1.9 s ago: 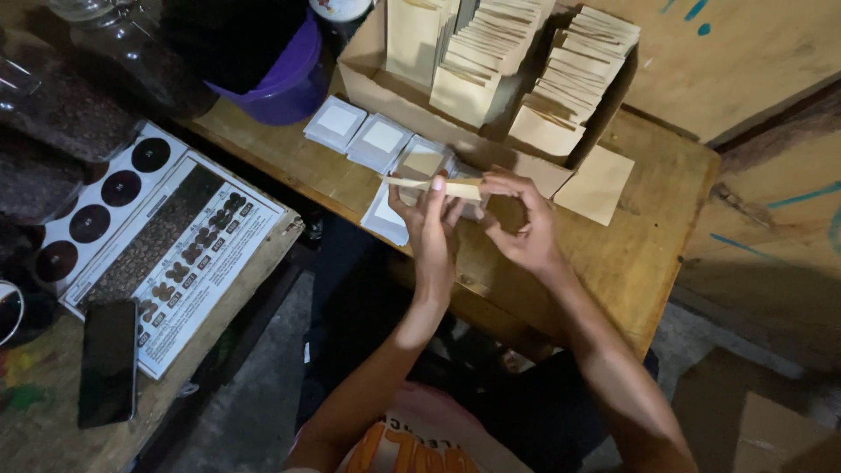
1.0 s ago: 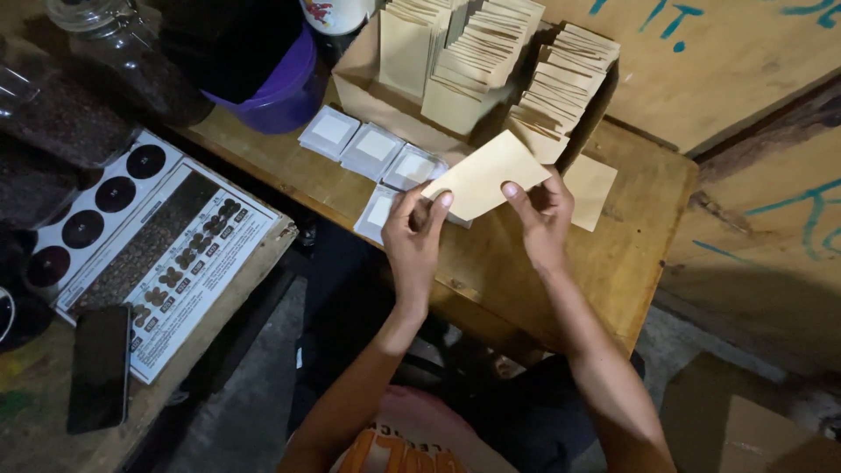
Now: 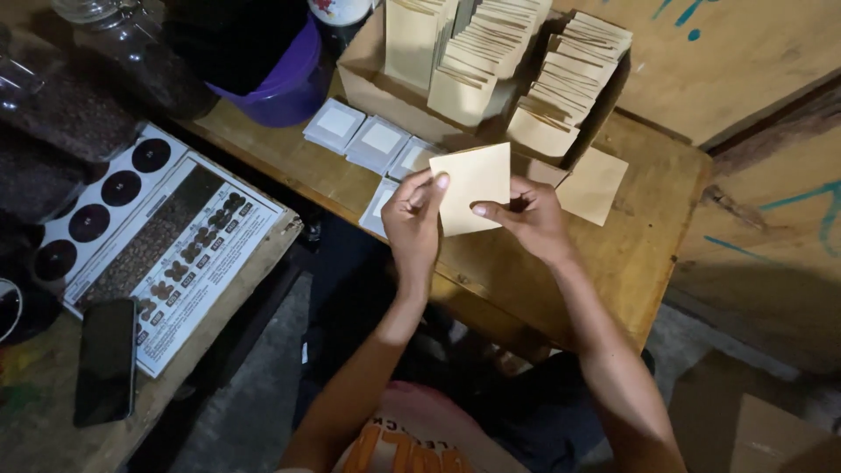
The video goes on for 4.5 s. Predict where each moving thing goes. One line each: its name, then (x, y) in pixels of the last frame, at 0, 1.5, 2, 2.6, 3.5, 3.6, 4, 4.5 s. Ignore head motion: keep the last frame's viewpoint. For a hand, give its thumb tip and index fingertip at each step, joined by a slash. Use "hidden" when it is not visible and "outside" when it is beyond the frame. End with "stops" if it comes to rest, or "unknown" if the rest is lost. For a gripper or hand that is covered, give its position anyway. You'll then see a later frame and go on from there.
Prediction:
tan paper pouch: (472, 188) (490, 189) (444, 87) (406, 22) (415, 36) (419, 30) (429, 39) (429, 39)
left hand: (445, 181)/(440, 170) (468, 179)/(469, 171) (422, 60)/(415, 45) outside (382, 8)/outside (384, 13)/outside (409, 31)/(421, 9) (447, 111)/(457, 91)
right hand: (480, 212)/(481, 190) (515, 164)/(523, 203) (480, 72)/(485, 58) (440, 11)/outside (441, 14)/outside (449, 11)/outside (528, 6)/outside (630, 178)/(654, 169)

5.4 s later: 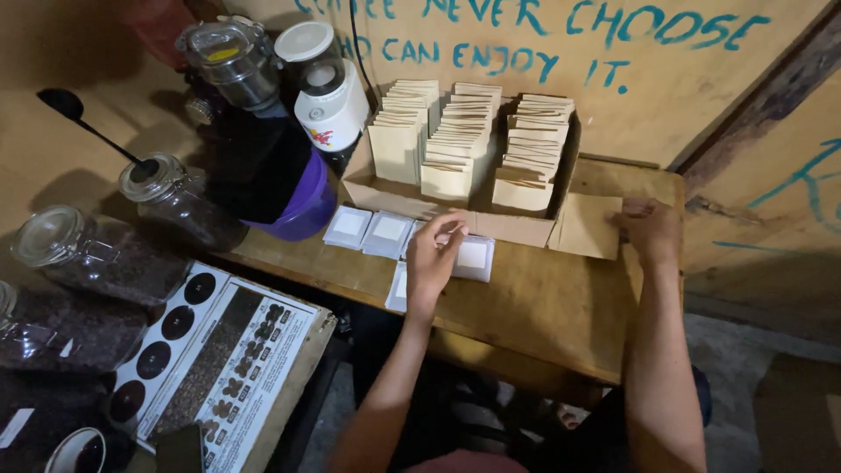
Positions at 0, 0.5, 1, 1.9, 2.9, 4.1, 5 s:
tan paper pouch: (590, 225) (610, 185) (518, 233) (486, 238) (489, 231) (491, 218) (422, 240)
left hand: (466, 230)/(463, 216) (521, 262)/(502, 232) (488, 247)/(487, 255) (453, 241)/(461, 245) (455, 246)/(459, 248) (442, 245)/(411, 217) (436, 222)/(375, 226)
right hand: (613, 218)/(625, 206) (631, 183)/(639, 184) (552, 219)/(560, 202) (519, 239)/(525, 220) (527, 229)/(527, 226) (529, 226)/(518, 220) (486, 245)/(482, 235)

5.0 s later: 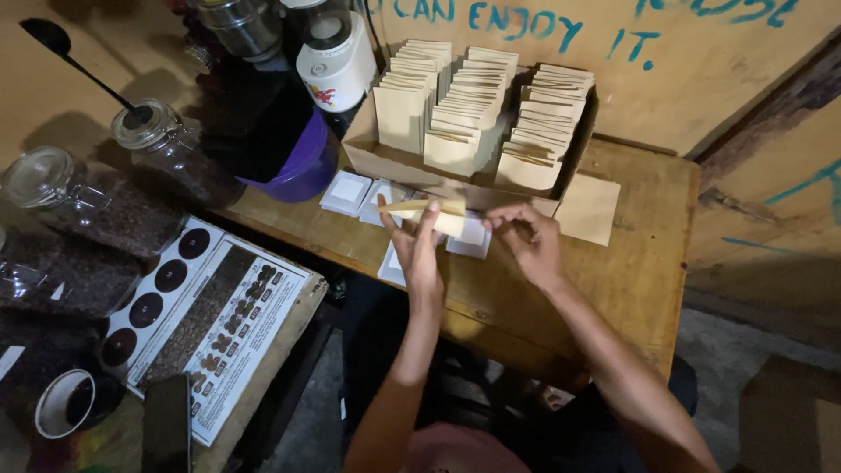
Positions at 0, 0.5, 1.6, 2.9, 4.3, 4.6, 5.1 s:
tan paper pouch: (424, 214) (411, 215) (403, 219) (428, 222) (447, 225) (446, 225) (461, 218)
white drip coffee filter bag: (470, 235) (470, 235) (488, 216) (487, 220) hidden hidden hidden
left hand: (441, 196)/(376, 196) (421, 204)/(364, 205) (403, 204)/(362, 218) (433, 206)/(399, 223) (453, 202)/(407, 221) (446, 207)/(406, 224) (437, 210)/(435, 220)
right hand: (492, 224)/(489, 213) (468, 245)/(494, 223) (492, 236)/(493, 195) (495, 219)/(517, 200) (485, 234)/(479, 225) (490, 237)/(476, 230) (472, 231)/(481, 219)

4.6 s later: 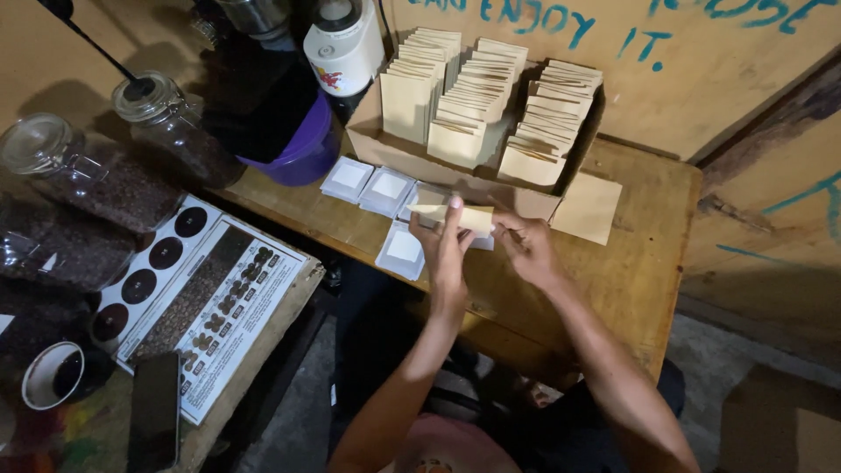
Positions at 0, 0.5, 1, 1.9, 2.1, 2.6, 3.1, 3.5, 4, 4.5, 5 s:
tan paper pouch: (453, 217) (470, 210) (497, 229) (485, 234) (493, 242) (487, 209) (468, 203) (495, 226) (475, 230) (440, 196) (389, 104)
left hand: (457, 198)/(414, 214) (447, 200)/(443, 211) (483, 215)/(474, 205) (458, 203)/(466, 199) (471, 204)/(480, 199) (481, 221)/(474, 206) (453, 210)/(450, 199) (485, 230)/(476, 209) (460, 221)/(457, 215) (415, 182)/(419, 174) (361, 86)/(360, 79)
right hand: (496, 231)/(483, 224) (480, 224)/(489, 212) (505, 208)/(506, 208) (502, 235)/(492, 230) (489, 254)/(482, 226) (503, 211)/(508, 207) (488, 230)/(485, 200) (503, 206)/(504, 206) (503, 212)/(500, 213) (477, 192)/(479, 187) (431, 89)/(420, 83)

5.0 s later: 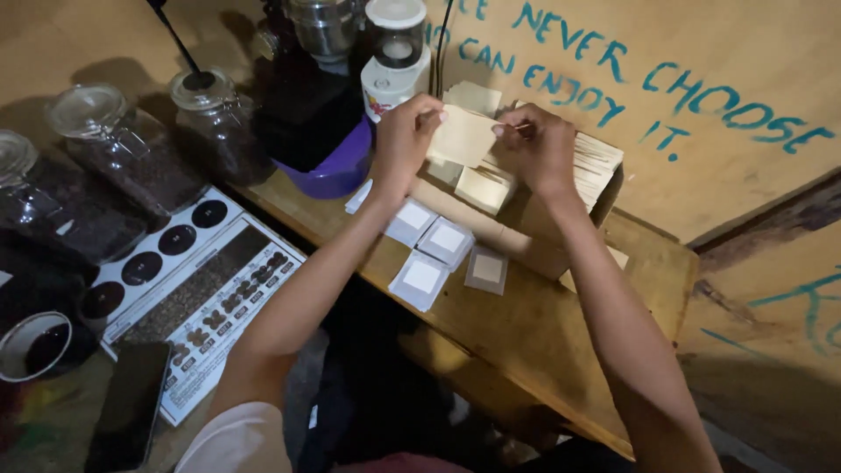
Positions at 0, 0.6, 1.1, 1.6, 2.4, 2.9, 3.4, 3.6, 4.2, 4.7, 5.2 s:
tan paper pouch: (463, 137) (431, 136) (429, 140) (440, 145) stops
tan paper pouch: (614, 259) (614, 259) (614, 259) (614, 259) (614, 259) (600, 268) (649, 245) (679, 227) (548, 240) (531, 250) (513, 256)
left hand: (445, 116)/(444, 110) (410, 125)/(418, 116) (411, 139)/(408, 116) (413, 150)/(419, 123) (476, 227)/(479, 211) (486, 258)/(488, 243) (495, 277)/(498, 260) (501, 285)/(504, 266) (508, 266)/(501, 248) (497, 267)/(493, 261) (485, 266)/(485, 265)
right hand: (503, 131)/(497, 123) (460, 129)/(459, 125) (451, 131)/(452, 124) (526, 107)/(512, 131) (619, 261)/(651, 258) (618, 272)/(645, 260) (674, 255)/(673, 251) (685, 246)/(694, 230) (560, 255)/(578, 246) (572, 248)/(577, 245) (554, 256)/(573, 229)

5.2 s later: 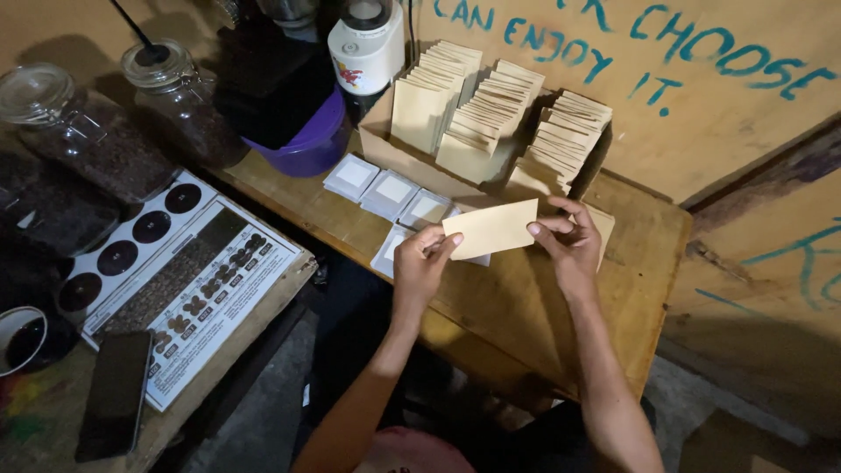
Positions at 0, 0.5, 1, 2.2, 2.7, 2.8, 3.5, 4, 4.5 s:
left hand: (458, 240)/(459, 238) (460, 240)/(457, 239) (455, 238)/(455, 237) (454, 239)/(453, 239) (459, 247)/(454, 236) (449, 238)/(450, 237) (455, 254)/(455, 241) (439, 235)/(443, 229) (449, 235)/(451, 230)
right hand: (530, 227)/(550, 198) (526, 230)/(542, 223) (518, 233)/(526, 230) (521, 231)/(522, 234) (522, 232)/(520, 245) (522, 230)/(524, 252) (539, 232)/(529, 241) (542, 225)/(532, 234) (523, 232)/(516, 244)

